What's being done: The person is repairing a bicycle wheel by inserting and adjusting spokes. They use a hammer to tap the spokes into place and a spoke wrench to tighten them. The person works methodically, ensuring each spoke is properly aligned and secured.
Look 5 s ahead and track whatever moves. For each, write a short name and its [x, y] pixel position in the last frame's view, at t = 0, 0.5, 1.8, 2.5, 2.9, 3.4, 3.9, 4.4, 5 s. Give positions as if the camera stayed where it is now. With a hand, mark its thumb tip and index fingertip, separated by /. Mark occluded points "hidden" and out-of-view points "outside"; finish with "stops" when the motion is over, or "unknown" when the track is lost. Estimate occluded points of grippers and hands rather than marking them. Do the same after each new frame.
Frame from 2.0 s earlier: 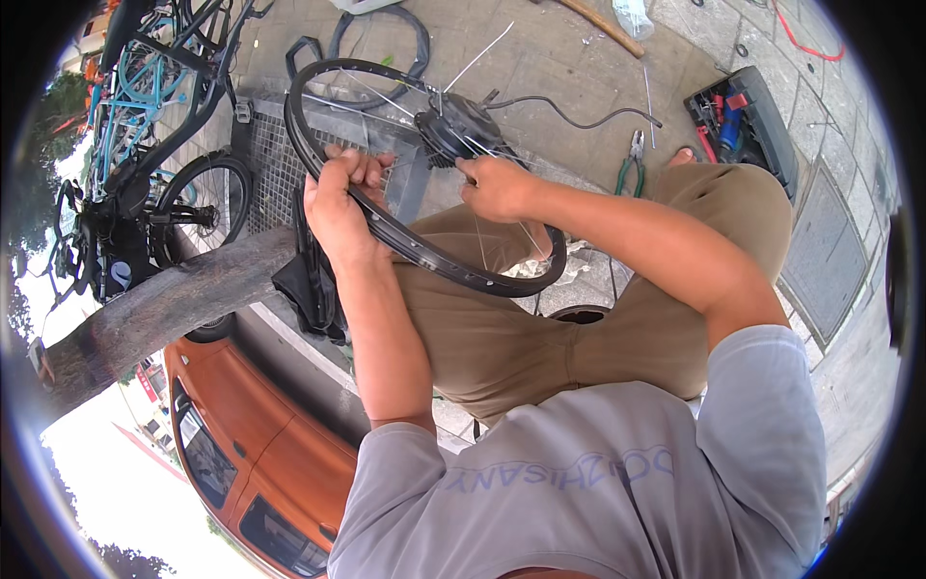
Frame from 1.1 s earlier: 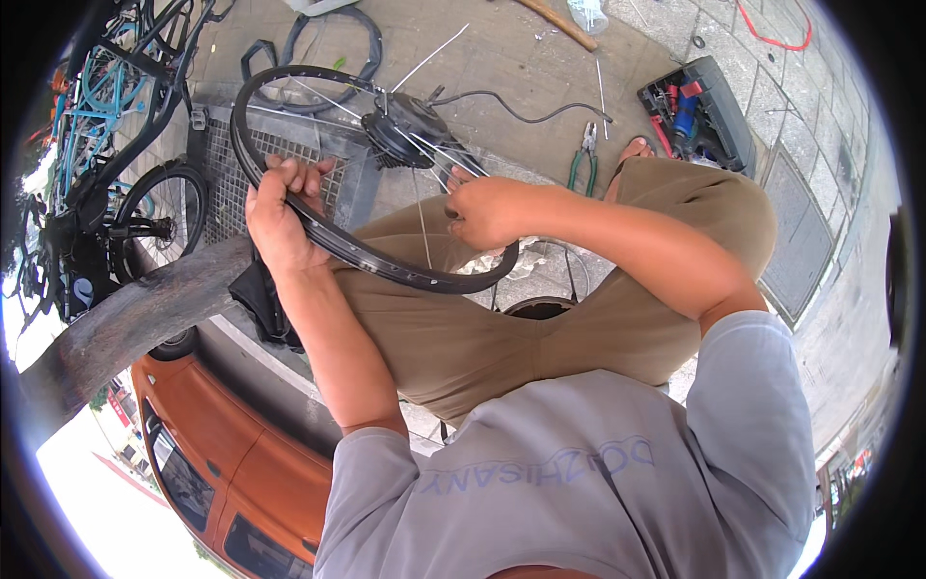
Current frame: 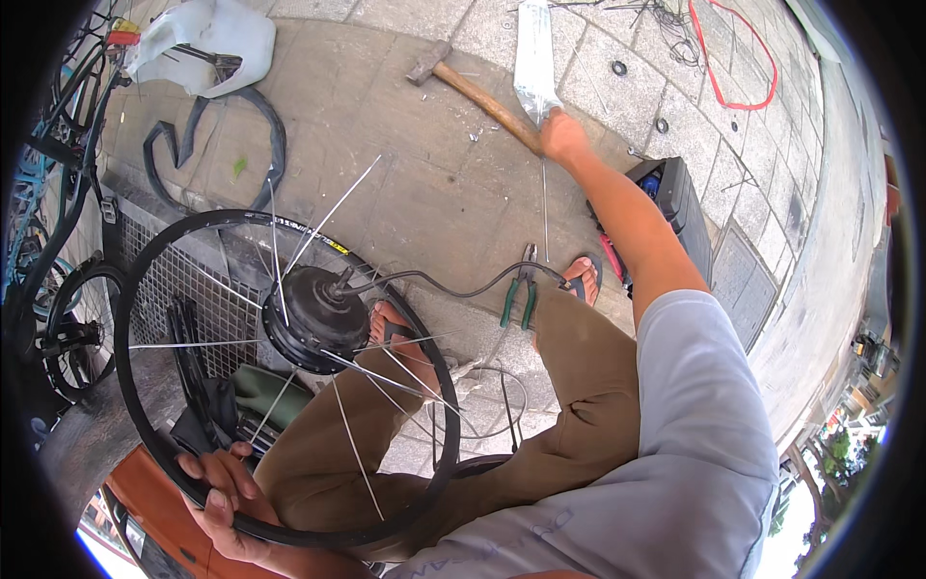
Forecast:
clear plastic bag of spokes: [535, 55] [531, 44] [534, 61] [526, 51] [530, 57] [527, 48] [547, 84] stops
bunch of silver spokes: hidden hidden hidden hidden hidden hidden [550, 127] [544, 203] [556, 208]
left hand: [216, 499]/[192, 453] [208, 495]/[186, 462] [214, 497]/[179, 453] [215, 499]/[191, 472] [213, 499]/[191, 471] [216, 496]/[187, 470] [214, 497]/[194, 467] stops
right hand: [539, 122]/[548, 120] [533, 99]/[547, 103] [536, 95]/[550, 98] [536, 98]/[553, 97] [540, 100]/[547, 99] [535, 98]/[546, 104] [542, 159]/[546, 170] [557, 259]/[555, 264] [561, 242]/[561, 249]

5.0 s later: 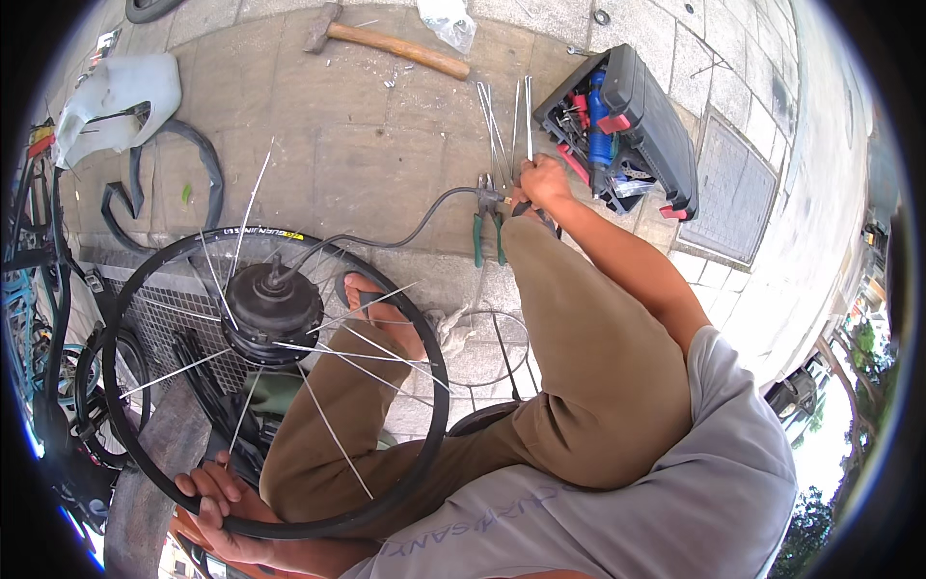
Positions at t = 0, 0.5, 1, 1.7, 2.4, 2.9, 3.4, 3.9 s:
bunch of silver spokes: [509, 130] [508, 116] [489, 107] [482, 99] [496, 96] [487, 106] [473, 109] [470, 101]
right hand: [523, 164]/[526, 172] [511, 140]/[527, 145] [499, 132]/[509, 137] [477, 141]/[493, 142] [501, 128]/[512, 130] [485, 138]/[503, 143] [481, 144]/[495, 150] [476, 139]/[488, 141]

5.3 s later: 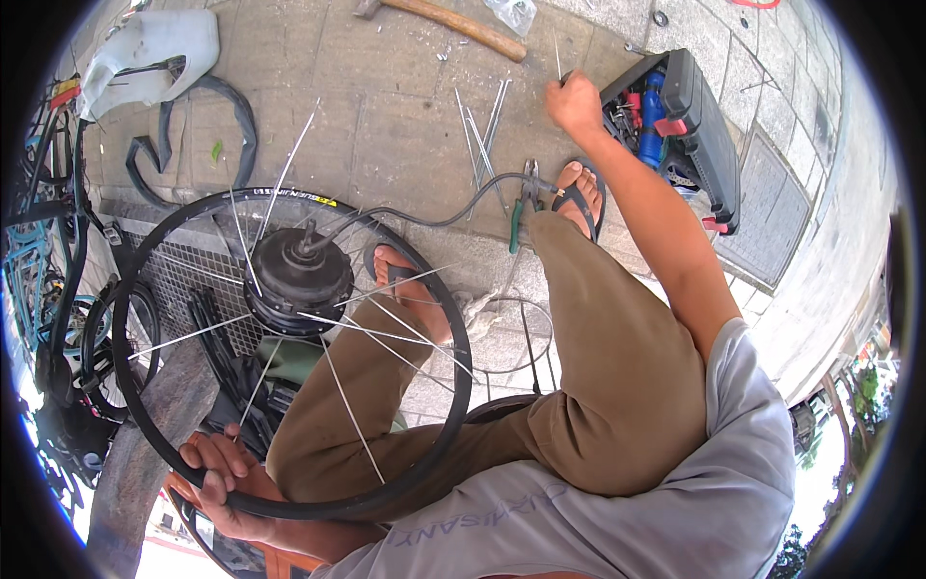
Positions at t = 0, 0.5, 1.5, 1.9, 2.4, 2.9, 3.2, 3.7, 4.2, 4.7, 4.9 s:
clear plastic bag of spokes: [511, 13] [511, 13] [511, 13] [511, 13] [511, 13] [511, 13] [511, 13] outside outside stops
bunch of silver spokes: [482, 138] [482, 138] [486, 154] [477, 153] [464, 161] [485, 158] stops
single silver spoke: [558, 65] [588, 50] stops
left hand: [211, 475]/[204, 470] [210, 478]/[201, 467] [209, 476]/[201, 466] [210, 478]/[200, 465] [210, 479]/[201, 467] [213, 478]/[198, 457] [212, 476]/[197, 456] [206, 483]/[191, 462] [206, 479]/[195, 452] stops
right hand: [552, 82]/[568, 85] [518, 137]/[496, 118] [541, 135]/[534, 130] [534, 141]/[513, 132] [498, 176]/[463, 183] [484, 164]/[483, 157] [517, 42]/[522, 42] [505, 9]/[514, 15] [512, 30]/[522, 35] [535, 90]/[532, 100] [537, 98]/[533, 106]

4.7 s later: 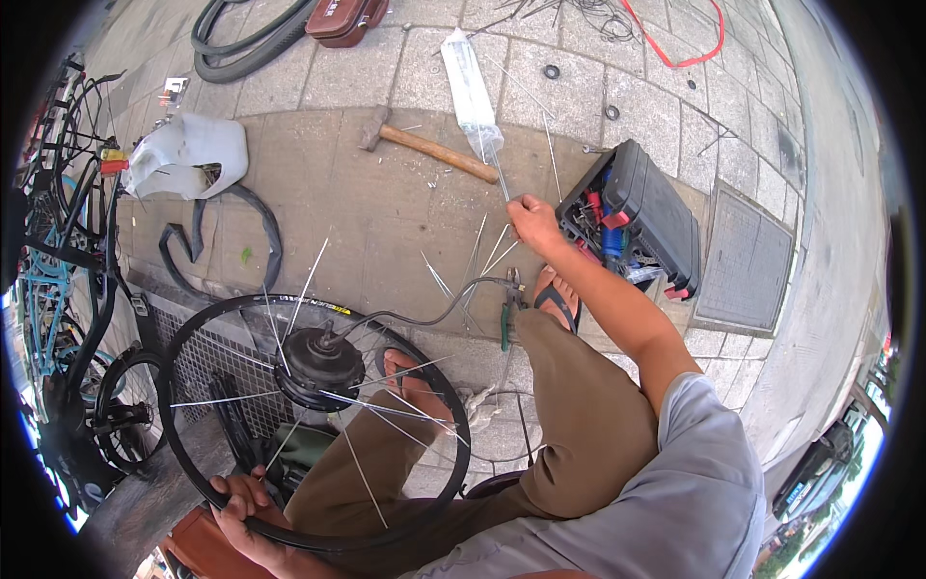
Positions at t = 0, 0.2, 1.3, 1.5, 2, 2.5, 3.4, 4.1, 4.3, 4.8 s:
black bicycle wheel with hub motor: [317, 379] [319, 380] [317, 379] [315, 374] [314, 382] [304, 444] [293, 436] [254, 271] [261, 256] [272, 275]
few silver spokes: [501, 177] [499, 181] [461, 257] [461, 257] [461, 257] hidden hidden hidden hidden hidden
silver spoke with nipple: [527, 93] [527, 93] [527, 93] [517, 87] [517, 102] [217, 506] [231, 464] [166, 446] [164, 434] [177, 460]
left hand: [234, 499]/[224, 485] [231, 500]/[225, 491] [232, 507]/[219, 491] [232, 507]/[217, 490] [228, 496]/[200, 469] [192, 480]/[217, 447] [181, 454]/[209, 460] [121, 392]/[152, 407] [115, 361]/[143, 381] [117, 374]/[145, 391]
right hand: [510, 205]/[510, 214] [512, 212]/[510, 219] [551, 111]/[555, 110] [557, 117]/[560, 114] [528, 110]/[543, 111] [265, 487]/[276, 446] [338, 193]/[354, 154] outside outside outside

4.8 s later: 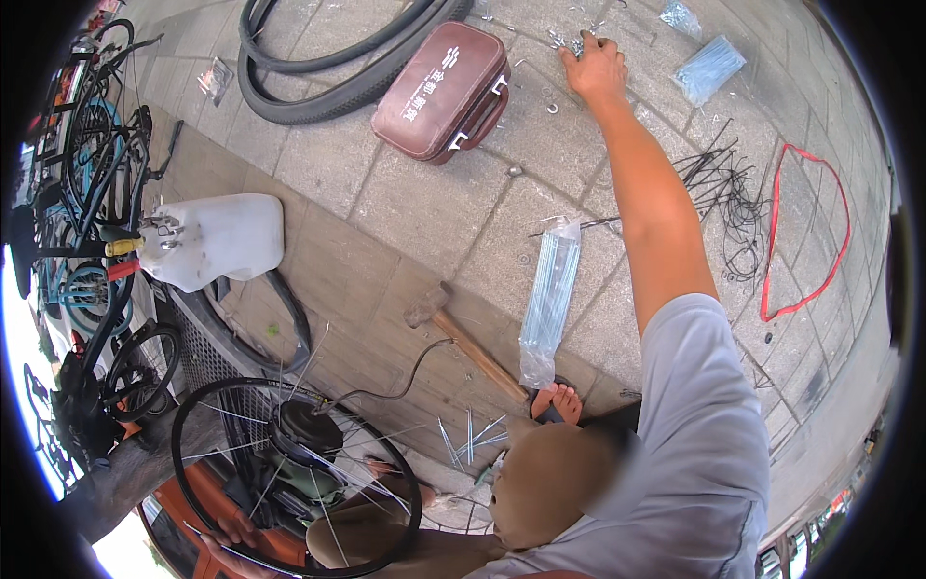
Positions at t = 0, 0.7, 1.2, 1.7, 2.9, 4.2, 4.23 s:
black bicycle wheel with hub motor: [304, 441] [303, 440] [303, 441] [308, 445] [305, 471] [297, 571] [296, 572]
silver spoke with nipple: [231, 550] [238, 554] [246, 558] [250, 560] outside [278, 543] [279, 542]
small silver spoke nipples: [569, 45] [594, 38] [581, 55] [581, 56] hidden hidden hidden
left hand: [201, 535]/[222, 540] [205, 538]/[225, 543] [206, 539]/[232, 549] [213, 537]/[235, 546] [225, 565]/[247, 576] [245, 567]/[262, 561] [246, 567]/[264, 560]
right hand: [568, 53]/[582, 38] [584, 59]/[594, 54] [574, 65]/[586, 63] [581, 59]/[594, 62] [473, 346]/[487, 367] [501, 437]/[497, 440] [504, 443]/[502, 443]

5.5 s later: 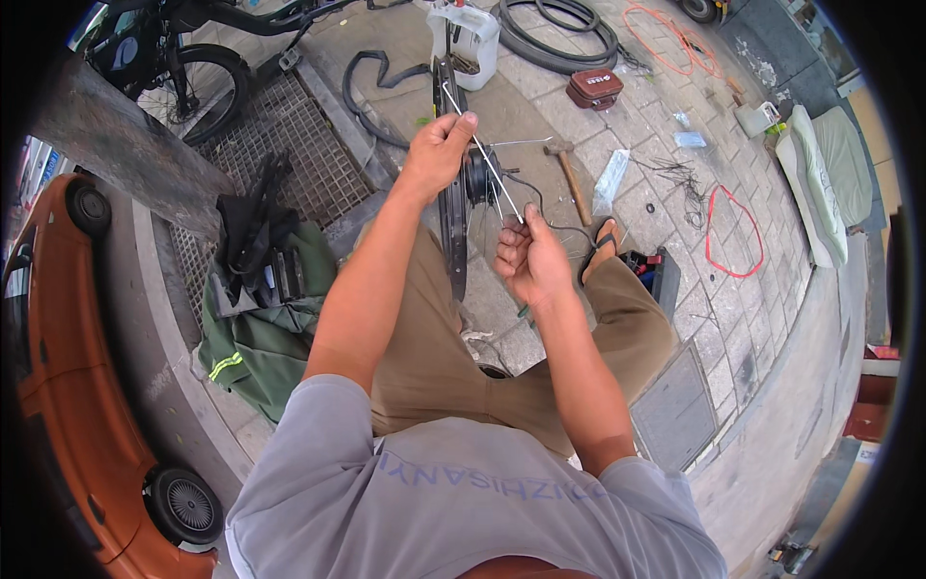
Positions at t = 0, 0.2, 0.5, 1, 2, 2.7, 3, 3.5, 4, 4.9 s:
black bicycle wheel with hub motor: [467, 177] [469, 177] [471, 180] [476, 178] [479, 177] [481, 174] [488, 177] [489, 171] [496, 160] [480, 175]
silver spoke with nipple: [482, 151] [479, 148] [476, 151] [472, 145] [471, 146] [471, 149] [467, 154] [510, 264] [494, 281] hidden
left hand: [473, 115]/[470, 144] [471, 114]/[473, 137] [467, 114]/[469, 138] [461, 110]/[462, 134] [461, 112]/[461, 135] [458, 112]/[461, 135] [455, 112]/[454, 131] [462, 125]/[430, 94] [452, 122]/[438, 94] [443, 128]/[417, 99]
right hand: [524, 209]/[514, 224] [525, 208]/[514, 220] [524, 208]/[513, 214] [516, 213]/[510, 220] [512, 211]/[506, 218] [521, 206]/[505, 225] [503, 205]/[484, 215] [513, 317]/[517, 315] [509, 302]/[514, 304] [574, 253]/[571, 258]

